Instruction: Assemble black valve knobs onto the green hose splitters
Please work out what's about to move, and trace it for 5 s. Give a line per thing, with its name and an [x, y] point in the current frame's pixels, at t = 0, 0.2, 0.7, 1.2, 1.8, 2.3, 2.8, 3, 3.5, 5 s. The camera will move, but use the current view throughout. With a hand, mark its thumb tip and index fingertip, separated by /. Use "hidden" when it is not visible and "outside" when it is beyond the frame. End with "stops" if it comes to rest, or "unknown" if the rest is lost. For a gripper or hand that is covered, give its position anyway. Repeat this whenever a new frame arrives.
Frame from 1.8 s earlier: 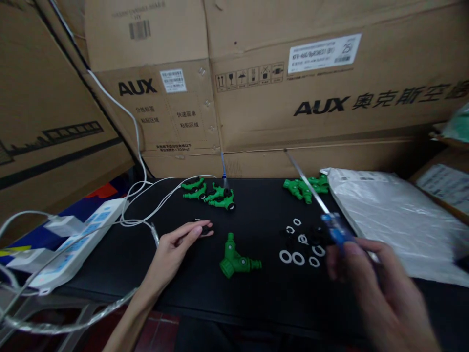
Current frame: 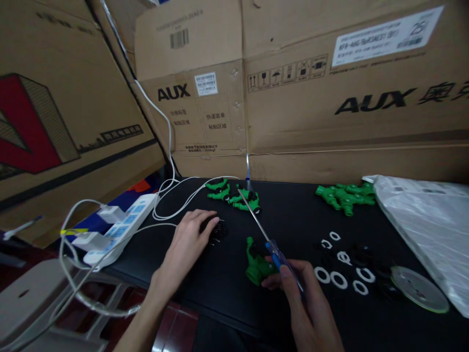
blue-handled screwdriver: [268, 242] [267, 246] [267, 247] [280, 243] [357, 187] [323, 166] [279, 172] [273, 177] [267, 179] [261, 192]
small metal screw: hidden hidden hidden [228, 214] [249, 245] [253, 247] [253, 247] [256, 248] [251, 251] [252, 252]
left hand: [219, 222]/[220, 217] [221, 217]/[221, 218] [218, 221]/[221, 224] [230, 214]/[228, 216] [247, 249]/[252, 245] [250, 250]/[255, 245] [247, 253]/[259, 243] [248, 255]/[259, 241] [251, 254]/[256, 248] [251, 256]/[254, 253]
right hand: [283, 265]/[276, 273] [283, 266]/[274, 274] [284, 268]/[272, 276] [301, 267]/[283, 264] [409, 166]/[403, 176] [321, 85]/[318, 110] [297, 64]/[269, 138] [289, 79]/[264, 146] [276, 104]/[259, 156] [271, 123]/[254, 162]

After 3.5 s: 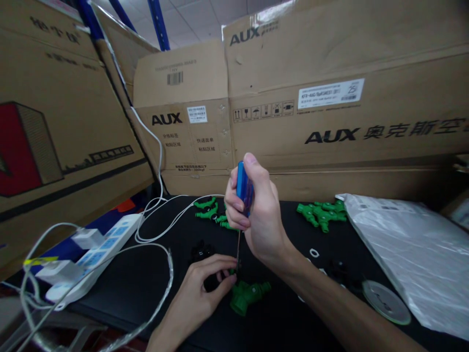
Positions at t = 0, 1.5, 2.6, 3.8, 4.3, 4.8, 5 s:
blue-handled screwdriver: [243, 205] [238, 216] [224, 224] [226, 225] [227, 225] [230, 224] [226, 231]
left hand: [236, 276]/[242, 269] [236, 278]/[240, 274] [240, 283]/[241, 277] [242, 287]/[244, 278] stops
right hand: [247, 149]/[237, 185] [245, 161]/[233, 189] [207, 176]/[224, 180] [225, 165]/[216, 189] [223, 166]/[217, 191] [229, 169]/[221, 194] [202, 183]/[225, 188]

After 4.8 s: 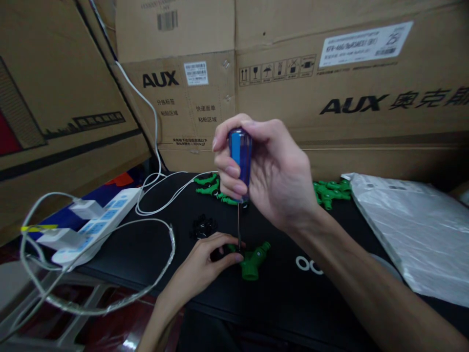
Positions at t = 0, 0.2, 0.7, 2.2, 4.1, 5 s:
blue-handled screwdriver: [240, 186] [236, 192] [251, 186] [214, 192] hidden [190, 199]
green hose splitter: [251, 262] [251, 262] [252, 262] [253, 265] [251, 273] [251, 271]
left hand: [242, 256]/[245, 248] [243, 256]/[245, 248] [242, 257]/[244, 250] [242, 261]/[246, 254] [244, 267]/[252, 256] [242, 270]/[251, 261]
right hand: [242, 114]/[231, 147] [207, 123]/[234, 141] [251, 105]/[242, 145] [205, 125]/[196, 158] unknown

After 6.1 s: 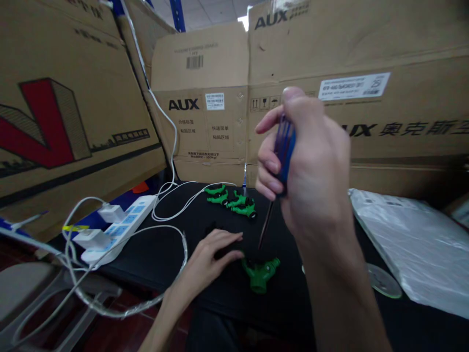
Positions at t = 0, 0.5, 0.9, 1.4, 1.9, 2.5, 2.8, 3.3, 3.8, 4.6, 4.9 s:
blue-handled screwdriver: [278, 181] [374, 282] [341, 296] [326, 299] [325, 302] [326, 304] [322, 309] [302, 293] [300, 290] [297, 286] [297, 286]
green hose splitter: [260, 274] [260, 274] [260, 274] [260, 274] [260, 274] [264, 276] [264, 280] [264, 280] [263, 274] [253, 278] [251, 277]
black valve knob: hidden hidden [254, 232] [250, 239] [247, 242] [266, 259] [274, 263] [275, 266] [271, 268] [266, 272] [265, 271]
left hand: [242, 255]/[247, 239] [228, 233]/[234, 228] [251, 228]/[254, 227] [244, 238]/[248, 229] [240, 244]/[247, 234] [272, 263]/[277, 255] [276, 269]/[279, 261] [273, 273]/[271, 264] [274, 276]/[272, 269] [236, 239]/[238, 235] [224, 233]/[227, 230]
right hand: [284, 73]/[270, 135] [354, 234]/[338, 262] [324, 246]/[319, 265] [306, 252]/[300, 272] [308, 255]/[299, 275] [307, 255]/[297, 275] [297, 260]/[282, 261] [276, 271]/[271, 258] [273, 270]/[270, 266] stops

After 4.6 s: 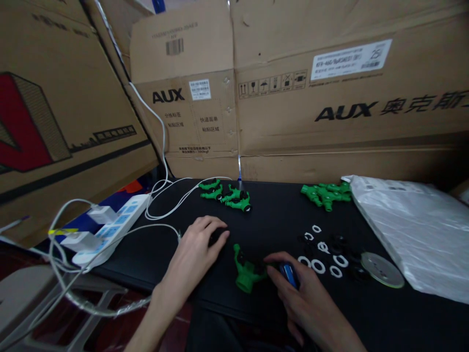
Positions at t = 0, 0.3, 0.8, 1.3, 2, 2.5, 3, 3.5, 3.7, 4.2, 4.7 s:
blue-handled screwdriver: [292, 281] [291, 281] [295, 282] [297, 283] [301, 286] [301, 285] [349, 264] [357, 186] [332, 189] [319, 188] [261, 198]
small metal screw: hidden hidden hidden [223, 223] [262, 258] [266, 260] [266, 262] [265, 263] [264, 264] [261, 264] [259, 263]
left hand: [228, 235]/[230, 231] [217, 230]/[220, 226] [218, 227]/[219, 231] [221, 223]/[222, 223] [259, 258]/[264, 256] [262, 264]/[267, 261] [259, 273]/[269, 266] [259, 270]/[265, 257] [259, 269]/[261, 246] [259, 269]/[262, 252] [259, 271]/[264, 265]
right hand: [264, 265]/[263, 262] [263, 266]/[263, 264] [266, 263]/[265, 259] [267, 264]/[266, 259] [270, 262]/[266, 261] [271, 263]/[266, 263] [309, 230]/[300, 232] [343, 128]/[339, 143] [313, 137]/[315, 151] [301, 141]/[300, 156] [256, 131]/[257, 163]

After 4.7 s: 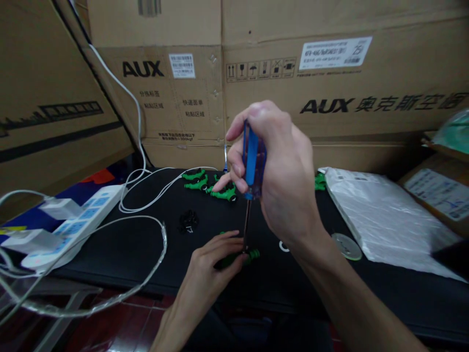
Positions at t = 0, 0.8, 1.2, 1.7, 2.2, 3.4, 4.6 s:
blue-handled screwdriver: [251, 181] [248, 161] [258, 166] [257, 165] [257, 168] [258, 174] [257, 175]
green hose splitter: [235, 257] [241, 247] stops
black valve knob: [245, 252] [250, 242] stops
small metal screw: [244, 249] [250, 241] [250, 240] [249, 241] [248, 240] hidden hidden
left hand: [244, 256]/[249, 251] [251, 246]/[255, 240] stops
right hand: [249, 105]/[249, 142] [224, 108]/[245, 122] [232, 80]/[256, 141] [241, 56]/[255, 135] [274, 32]/[261, 127] [229, 124]/[265, 121] [235, 122]/[266, 121]

